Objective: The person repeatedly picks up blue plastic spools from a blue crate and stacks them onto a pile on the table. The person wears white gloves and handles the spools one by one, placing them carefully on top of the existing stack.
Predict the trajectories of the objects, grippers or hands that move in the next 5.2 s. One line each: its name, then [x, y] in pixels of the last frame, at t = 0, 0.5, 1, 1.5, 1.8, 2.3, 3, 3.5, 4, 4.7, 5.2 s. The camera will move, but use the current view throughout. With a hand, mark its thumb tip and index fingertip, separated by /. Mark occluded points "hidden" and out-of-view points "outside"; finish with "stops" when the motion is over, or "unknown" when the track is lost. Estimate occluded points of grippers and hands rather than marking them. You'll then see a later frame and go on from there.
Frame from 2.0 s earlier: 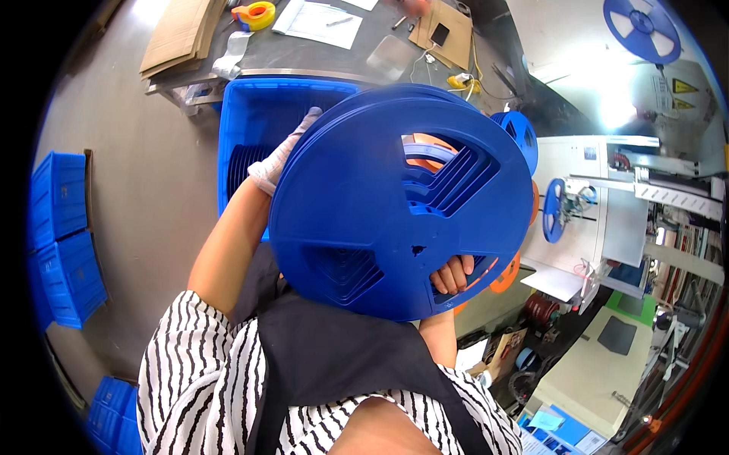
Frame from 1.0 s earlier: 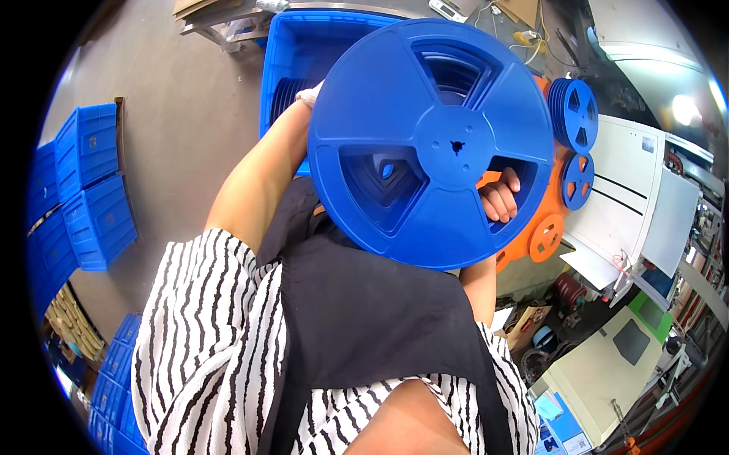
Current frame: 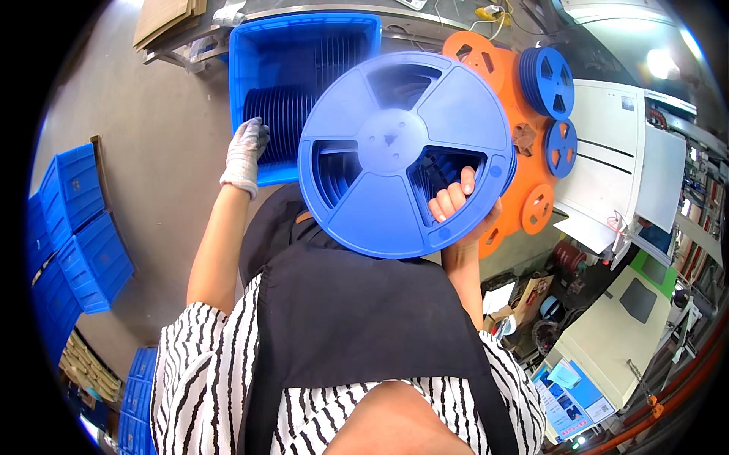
blue plastic spool: [390, 140] [387, 137] [249, 101] [267, 94] [298, 82] [309, 81] hidden hidden hidden hidden hidden
blue plastic spool: hidden hidden [384, 145] [391, 140] [398, 135] [400, 123] [424, 125] [359, 91] [288, 90] [301, 72] [310, 71]
blue plastic spool: hidden hidden hidden hidden hidden hidden hidden [427, 158] [414, 153] [421, 149] [423, 140]
left hand: [258, 119]/[264, 119] [374, 164]/[357, 128] [225, 131]/[276, 115] [273, 96]/[282, 98] [294, 85]/[303, 91] [286, 107]/[290, 118] [328, 151]/[351, 145] [302, 172]/[305, 160] [285, 151]/[287, 138] [298, 117]/[300, 110] [313, 138]/[308, 107]
right hand: [502, 195]/[471, 191] [442, 189]/[415, 169] [461, 181]/[442, 168] [463, 191]/[444, 179] [455, 199]/[438, 189] [470, 195]/[447, 183] [522, 187]/[495, 175] [496, 189]/[471, 173] [480, 196]/[459, 183] [478, 195]/[459, 184] [489, 198]/[469, 186]

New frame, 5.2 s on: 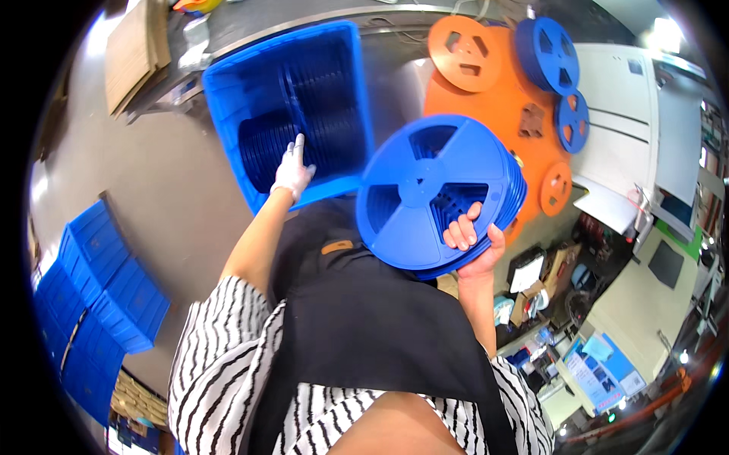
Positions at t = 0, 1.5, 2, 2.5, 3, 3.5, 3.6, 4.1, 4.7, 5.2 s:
blue plastic spool: [420, 182] [274, 133] [283, 110] [293, 97] hidden hidden hidden hidden hidden hidden
blue plastic spool: hidden [432, 193] [429, 195] [467, 184] [478, 173] [466, 187] [424, 124] [385, 142] [370, 146] [310, 127]
blue plastic spool: hidden hidden hidden hidden hidden hidden [491, 193] [472, 191] [473, 189] [477, 181]
left hand: [315, 167]/[302, 137] [291, 191]/[287, 178] [292, 151]/[291, 142] [318, 147]/[298, 126] [329, 160]/[348, 157] [332, 205]/[345, 185] [333, 216]/[337, 197] [318, 227]/[316, 210] [313, 234]/[310, 218] [273, 230]/[269, 209]
right hand: [498, 228]/[476, 215] [498, 222]/[474, 203] [492, 225]/[469, 207] [544, 267]/[527, 264] [574, 289]/[552, 288] [588, 239]/[563, 193] [575, 220]/[546, 175] [521, 204]/[509, 195] [540, 238]/[529, 228] [548, 260]/[534, 248]

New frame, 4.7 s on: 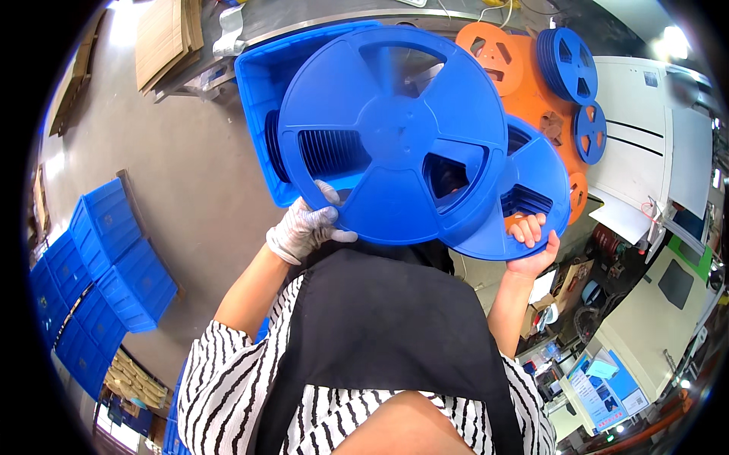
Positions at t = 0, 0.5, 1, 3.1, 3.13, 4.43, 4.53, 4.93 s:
blue plastic spool: [398, 130] [342, 108] [255, 110] hidden hidden hidden hidden hidden
blue plastic spool: [492, 182] [496, 172] [501, 176] [509, 194] [507, 195] [506, 163] [498, 157] [425, 124]
left hand: [336, 209]/[333, 195] [297, 201]/[295, 182] [250, 181]/[248, 171] [386, 183]/[395, 183] [385, 184]/[393, 185] [396, 211]/[430, 189] [392, 198]/[420, 178] [353, 201]/[361, 188]
right hand: [555, 233]/[545, 223] [562, 252]/[549, 241] [577, 268]/[562, 252] [584, 280]/[567, 266] [584, 281]/[567, 267] [603, 253]/[583, 238] [605, 245]/[582, 228] [587, 213]/[561, 195]

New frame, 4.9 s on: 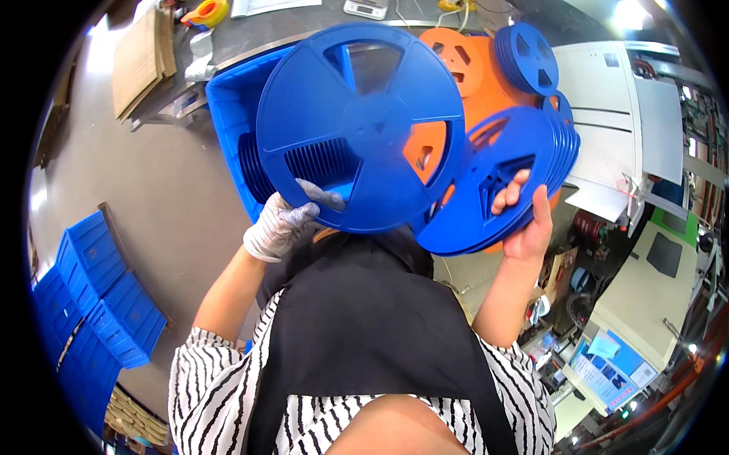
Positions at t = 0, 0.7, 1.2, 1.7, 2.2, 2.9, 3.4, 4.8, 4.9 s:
blue plastic spool: [376, 127] [262, 132] [265, 131] hidden hidden hidden hidden hidden hidden
blue plastic spool: [487, 168] [439, 182] [433, 187] [463, 170] [468, 156] [367, 133] [328, 131] hidden hidden
blue plastic spool: hidden hidden hidden hidden hidden [469, 190] [454, 177] [455, 169] [451, 166]
left hand: [316, 208]/[323, 196] [266, 187]/[265, 179] [271, 157]/[269, 154] [310, 145]/[296, 106] [351, 172]/[369, 162] [318, 220]/[314, 210] [301, 214]/[297, 206] [310, 148]/[306, 117] [336, 166]/[357, 154]
right hand: [547, 188]/[519, 175] [517, 195]/[496, 189] [499, 204]/[488, 198] [552, 250]/[543, 228] [570, 242]/[555, 213] [512, 198]/[500, 189] [508, 192]/[501, 195] [537, 225]/[516, 215] [536, 220]/[514, 211]

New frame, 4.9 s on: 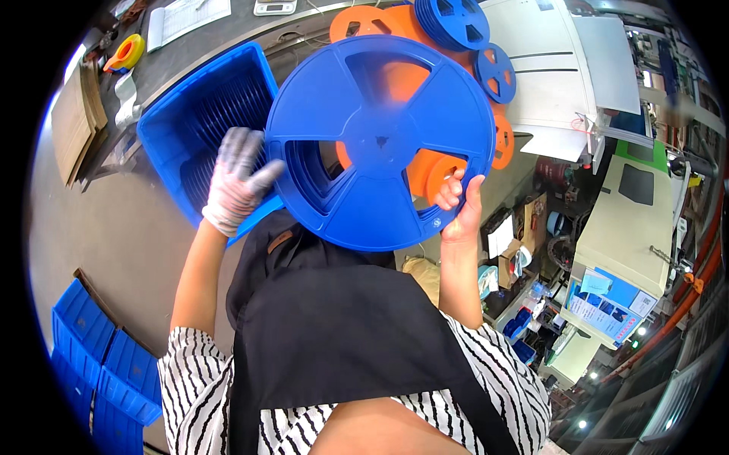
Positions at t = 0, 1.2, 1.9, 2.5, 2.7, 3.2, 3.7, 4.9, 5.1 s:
blue plastic spool: [382, 142] [272, 149] [188, 162] hidden hidden hidden hidden hidden hidden
blue plastic spool: hidden [414, 122] [390, 142] [380, 131] [366, 129] [350, 126] [277, 132] [202, 153] [187, 146]
blue plastic spool: hidden hidden hidden hidden hidden hidden [401, 137] [402, 149] [385, 133]
left hand: [264, 172]/[278, 155] [237, 233]/[235, 215] [197, 187]/[191, 185] [239, 169]/[233, 140] [279, 179]/[299, 166] [272, 184]/[273, 176] [254, 230]/[243, 224] [219, 179]/[187, 175] [215, 173]/[186, 153]
right hand: [484, 178]/[458, 174] [515, 164]/[475, 157] [492, 163]/[453, 166] [493, 175]/[454, 169] [487, 167]/[448, 163] [489, 153]/[439, 144] [478, 153]/[441, 152] [482, 177]/[451, 173] [487, 172]/[451, 178]

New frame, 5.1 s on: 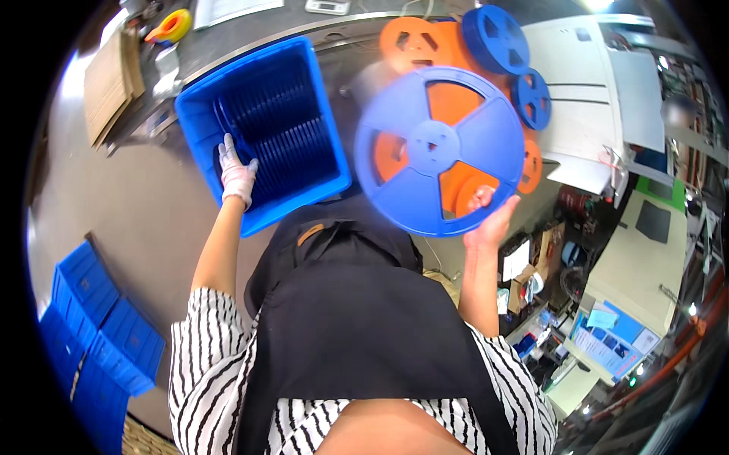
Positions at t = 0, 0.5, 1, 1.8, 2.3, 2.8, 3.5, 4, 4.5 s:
blue plastic spool: [432, 147] [410, 132] [391, 136] [369, 153] [397, 116] [363, 120] [229, 157] [223, 150] hidden
left hand: [255, 159]/[228, 134] [324, 177]/[343, 164] [372, 181]/[388, 137] [388, 141]/[395, 104] [273, 171]/[283, 135] [293, 187]/[296, 178] [236, 206]/[232, 199] [232, 175]/[229, 175] [284, 208]/[259, 194]
right hand: [521, 197]/[488, 198] [506, 172]/[481, 186] [510, 173]/[464, 195] [496, 177]/[456, 217] [526, 155]/[494, 173] [515, 112]/[446, 100] [429, 141]/[409, 141] unknown

